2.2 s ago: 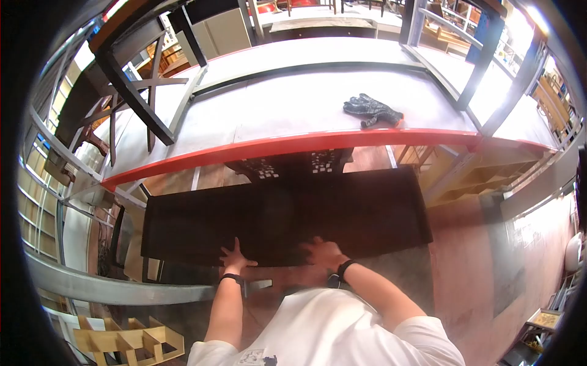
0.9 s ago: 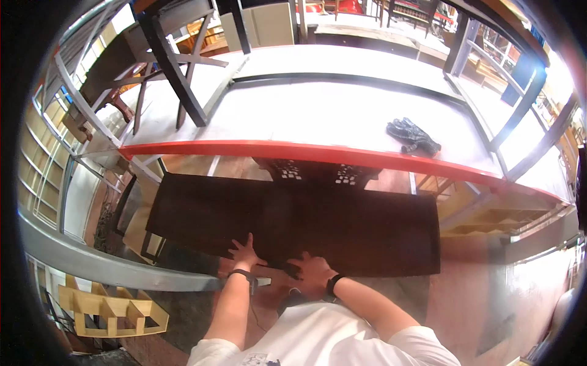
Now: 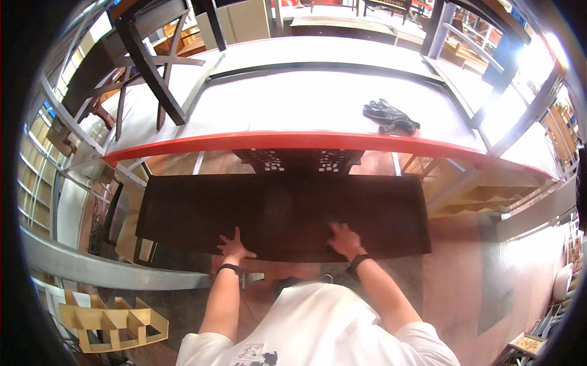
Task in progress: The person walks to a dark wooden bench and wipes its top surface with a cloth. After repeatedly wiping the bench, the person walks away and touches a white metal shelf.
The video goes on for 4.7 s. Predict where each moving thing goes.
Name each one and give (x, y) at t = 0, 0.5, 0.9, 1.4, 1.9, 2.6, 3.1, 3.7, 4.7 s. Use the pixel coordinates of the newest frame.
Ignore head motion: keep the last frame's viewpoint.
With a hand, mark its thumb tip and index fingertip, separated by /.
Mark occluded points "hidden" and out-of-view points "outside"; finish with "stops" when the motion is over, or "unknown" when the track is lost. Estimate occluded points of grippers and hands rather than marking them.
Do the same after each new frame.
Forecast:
dark gray wiping cloth: (332, 225) (342, 216) (408, 225) (279, 253) (371, 205) (374, 212) (275, 242) (379, 200) (285, 220)
right hand: (328, 242)/(332, 223) (338, 229)/(345, 212) (401, 229)/(416, 221) (283, 260)/(273, 244) (364, 214)/(375, 201) (367, 225)/(377, 210) (273, 254)/(267, 237) (374, 210)/(379, 202) (287, 230)/(278, 215)

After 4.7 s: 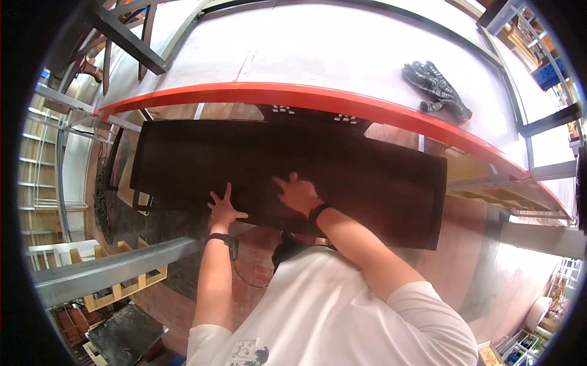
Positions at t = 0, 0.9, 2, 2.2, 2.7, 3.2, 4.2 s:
dark gray wiping cloth: (282, 186) (426, 167) (298, 168) (357, 151) (430, 183) (324, 206) (371, 214)
left hand: (249, 218)/(226, 183) (246, 217)/(224, 182) (247, 217)/(223, 182) (247, 216)/(223, 181) (246, 217)/(223, 183) (246, 219)/(226, 191) (225, 313)/(223, 309)
right hand: (282, 199)/(275, 179) (417, 173)/(430, 164) (295, 181)/(291, 162) (350, 161)/(359, 143) (420, 195)/(429, 182) (319, 219)/(320, 196) (362, 223)/(377, 206)

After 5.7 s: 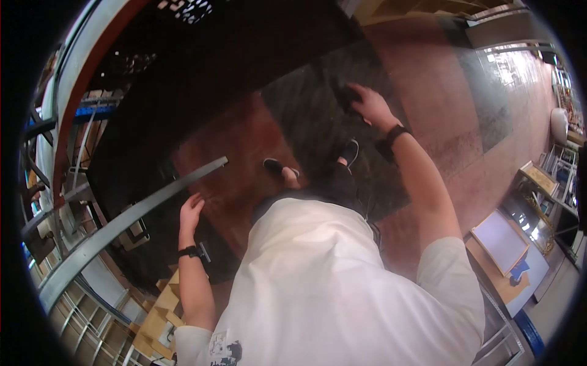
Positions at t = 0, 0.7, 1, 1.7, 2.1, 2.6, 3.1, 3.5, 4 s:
dark gray wiping cloth: (346, 96) (488, 135) (480, 202) (506, 180) (541, 137) (535, 148) (557, 124) (555, 128) (560, 117)
left hand: (202, 201)/(199, 192) (351, 117)/(346, 109) (412, 79)/(407, 75) (503, 63)/(499, 61) (503, 59)/(500, 57) (538, 75)/(536, 73) (535, 70)/(533, 68) (546, 73)/(545, 71) (547, 71)/(545, 69)
right hand: (354, 105)/(349, 85) (486, 141)/(491, 135) (479, 201)/(480, 203) (509, 179)/(509, 181) (541, 138)/(542, 139) (536, 148)/(536, 151) (557, 125)/(558, 127) (555, 127)/(555, 129) (561, 116)/(561, 118)

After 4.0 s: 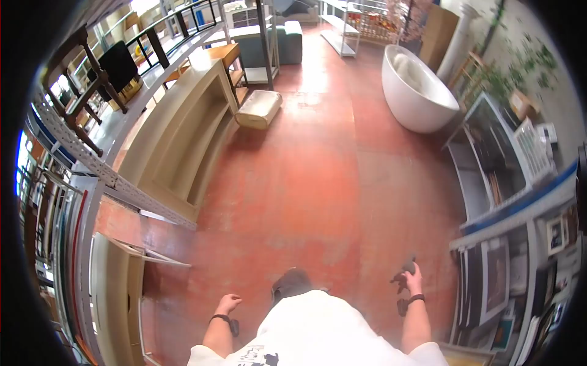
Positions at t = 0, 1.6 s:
left hand: (241, 301)/(238, 299) (303, 52)/(302, 54)
right hand: (405, 273)/(412, 262) (373, 80)/(377, 81)

